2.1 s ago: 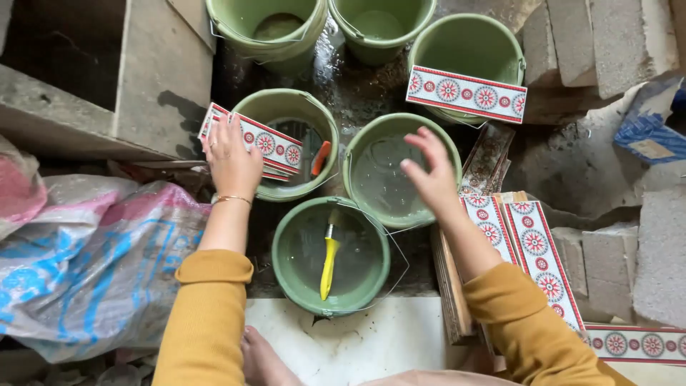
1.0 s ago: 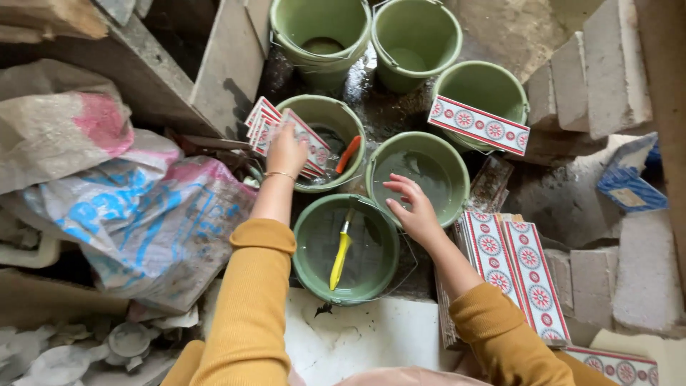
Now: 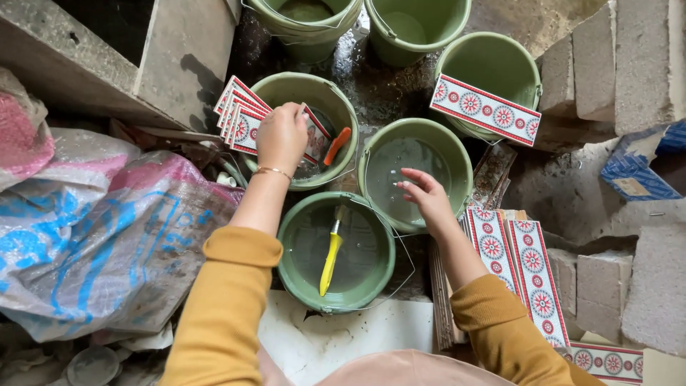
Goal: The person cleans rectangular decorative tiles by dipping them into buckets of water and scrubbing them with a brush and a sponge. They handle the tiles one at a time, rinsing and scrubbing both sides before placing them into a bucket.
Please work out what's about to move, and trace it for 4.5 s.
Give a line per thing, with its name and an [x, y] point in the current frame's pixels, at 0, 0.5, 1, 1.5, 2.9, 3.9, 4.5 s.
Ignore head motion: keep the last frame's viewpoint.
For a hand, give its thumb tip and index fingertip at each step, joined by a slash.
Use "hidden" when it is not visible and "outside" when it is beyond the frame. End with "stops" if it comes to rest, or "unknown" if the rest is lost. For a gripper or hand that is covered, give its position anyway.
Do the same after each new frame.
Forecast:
red and white patterned tile: [308, 132] [274, 133] [415, 157] [460, 166] [437, 185] [402, 158] [419, 161]
left hand: [305, 117]/[303, 114] [269, 110]/[268, 96] [360, 127]/[360, 113] [416, 186]/[394, 152] [416, 174]/[402, 175] [389, 156]/[390, 147] [413, 150]/[418, 148]
right hand: [403, 184]/[403, 170] [402, 189]/[413, 174] [477, 141]/[461, 134] [498, 151]/[499, 149] [462, 182]/[457, 161] [431, 175]/[436, 172] [423, 145]/[427, 133]

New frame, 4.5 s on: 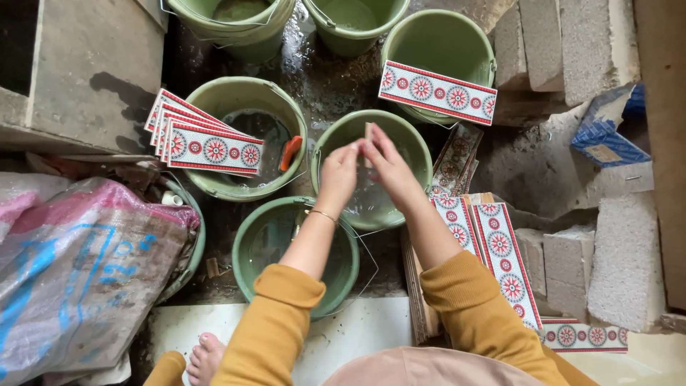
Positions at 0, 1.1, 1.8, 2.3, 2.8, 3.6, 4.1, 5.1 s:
red and white patterned tile: [366, 155] [401, 176] [364, 137] [333, 156] [345, 157] [412, 154] [391, 172] [423, 168]
left hand: [357, 145]/[365, 141] [381, 169]/[363, 174] [331, 119]/[330, 105] [329, 153]/[324, 141] [342, 155]/[339, 146] [371, 154]/[352, 144] [367, 180]/[349, 172] [373, 191]/[345, 158]
right hand: [362, 139]/[372, 124] [423, 169]/[421, 145] [393, 169]/[405, 152] [363, 140]/[349, 137] [362, 154]/[358, 144] [468, 160]/[459, 132] [419, 176]/[419, 163] [512, 184]/[508, 156]

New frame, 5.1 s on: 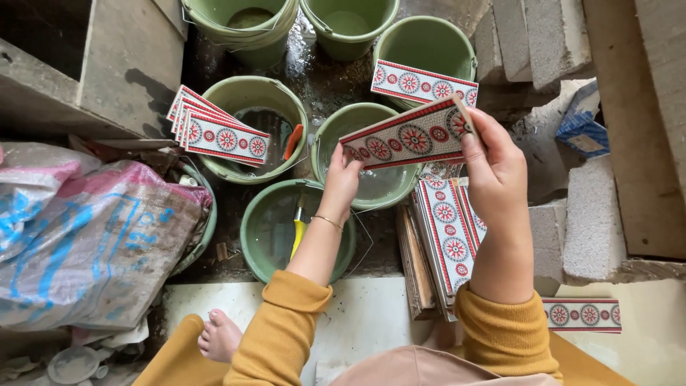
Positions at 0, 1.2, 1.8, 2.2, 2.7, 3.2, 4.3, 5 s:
red and white patterned tile: [405, 136] [434, 76] [427, 83] stops
orange-handled brush: [293, 143] [293, 143] [293, 143] [293, 143] [293, 143] [293, 143] [264, 152] [256, 140]
left hand: [365, 162]/[341, 138] [384, 87]/[379, 59] [386, 105]/[378, 61] [337, 143]/[346, 114] [249, 176]/[246, 156] [209, 153]/[195, 124] [200, 141]/[208, 134] [189, 129]/[193, 116]
right hand: [472, 134]/[469, 112] [477, 90]/[479, 78] [466, 103]/[481, 92] [420, 105]/[425, 87] [316, 224]/[311, 215] [305, 221]/[296, 219] [278, 139]/[285, 131] [273, 147]/[270, 138]

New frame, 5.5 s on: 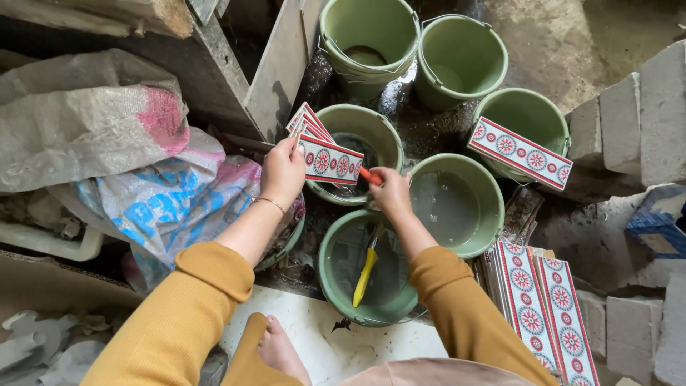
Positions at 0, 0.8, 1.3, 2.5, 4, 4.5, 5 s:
red and white patterned tile: [326, 161] [351, 150] [369, 171] [322, 140] [339, 107] [332, 112] [343, 115]
orange-handled brush: [368, 176] [382, 181] [395, 179] [378, 155] [386, 163] [383, 152] [391, 160]
left hand: [300, 149]/[300, 141] [349, 181]/[363, 172] [347, 223]/[359, 216] [314, 127]/[307, 108] [333, 105]/[324, 84] [331, 117]/[325, 97] [341, 119]/[340, 94]
right hand: [370, 186]/[370, 173] [399, 160]/[396, 162] [386, 169]/[388, 176] [391, 158]/[386, 159] [419, 165]/[407, 168] stops

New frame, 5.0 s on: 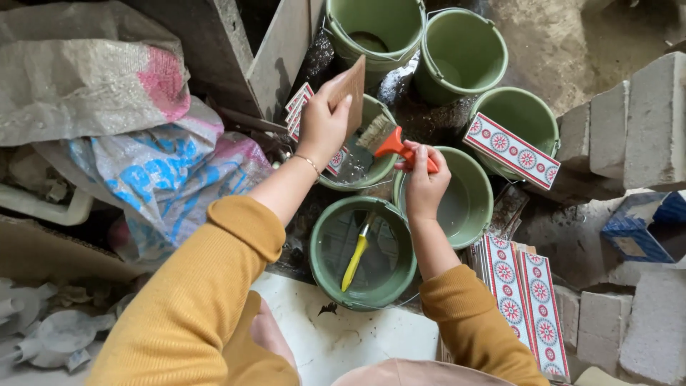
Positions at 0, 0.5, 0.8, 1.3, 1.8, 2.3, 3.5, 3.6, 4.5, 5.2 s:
red and white patterned tile: [347, 96] [346, 97] [347, 103] [349, 97] [349, 125] [337, 131] [350, 114] [353, 119] [365, 119] [351, 121]
orange-handled brush: [394, 144] [392, 144] [394, 138] [397, 138] [388, 144] [409, 129] [422, 126] [426, 105] [404, 129] [427, 109]
left hand: [348, 98]/[348, 72] [344, 87]/[337, 71] [343, 88]/[338, 75] [342, 77]/[336, 64] [355, 108]/[357, 89] [335, 118]/[342, 103] [344, 93]/[348, 72] [348, 98]/[354, 77] [321, 90]/[293, 98] [333, 141]/[338, 108]
right hand: [423, 148]/[410, 150] [427, 150]/[417, 153] [434, 152]/[427, 154] [436, 154]/[426, 155] [392, 148]/[396, 138] [440, 135]/[443, 133] [463, 138]/[467, 138] [472, 120]/[478, 120] [381, 141]/[388, 139] [438, 117]/[444, 116]

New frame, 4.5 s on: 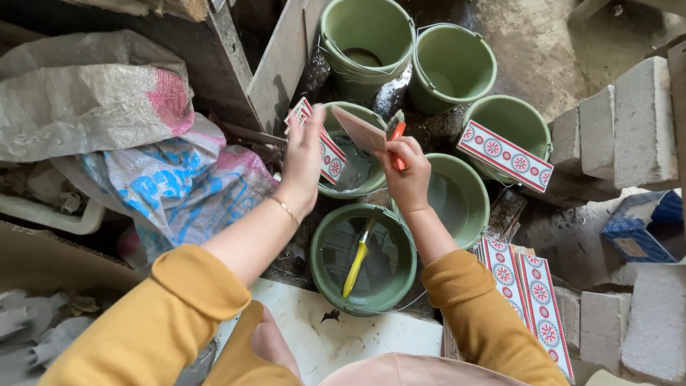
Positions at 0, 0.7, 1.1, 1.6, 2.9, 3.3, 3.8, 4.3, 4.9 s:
red and white patterned tile: [360, 131] [346, 133] [338, 123] [340, 135] [365, 118] [366, 111] [352, 124] [340, 127] [336, 194]
orange-handled brush: [398, 139] [416, 120] [411, 122] [419, 128] [397, 143] [381, 163] [398, 141] [377, 144] [363, 161]
left hand: [316, 105]/[291, 113] [330, 151]/[333, 121] [316, 138]/[322, 103] [319, 150]/[330, 123] [317, 98]/[345, 99] [321, 95]/[341, 92] [335, 107]/[342, 103] [332, 110]/[336, 105] [337, 187]/[336, 186]
right hand: [376, 151]/[383, 149] [427, 127]/[433, 126] [434, 118]/[441, 118] [433, 129]/[432, 130] [414, 150]/[411, 160] [388, 174]/[391, 185] [409, 144]/[407, 152] [389, 151]/[390, 158] [373, 244]/[373, 241]

